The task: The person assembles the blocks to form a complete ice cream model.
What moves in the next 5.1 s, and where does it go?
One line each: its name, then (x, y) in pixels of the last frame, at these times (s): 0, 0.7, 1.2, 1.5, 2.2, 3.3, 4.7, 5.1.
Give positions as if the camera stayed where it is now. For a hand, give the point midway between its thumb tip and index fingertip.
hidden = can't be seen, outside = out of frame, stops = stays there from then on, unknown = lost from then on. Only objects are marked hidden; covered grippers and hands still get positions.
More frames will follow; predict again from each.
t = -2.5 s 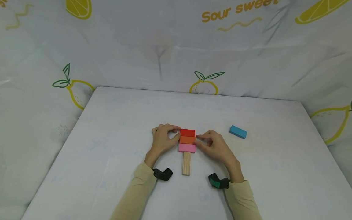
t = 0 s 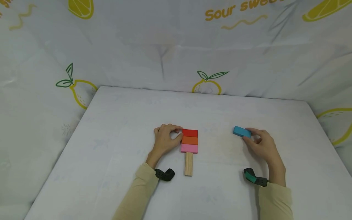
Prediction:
blue wooden block: (242, 132) (229, 128) (217, 127) (212, 127) (205, 128) (199, 127) (194, 126) (194, 127)
right hand: (250, 134) (237, 129) (225, 129) (220, 128) (213, 128) (206, 127) stops

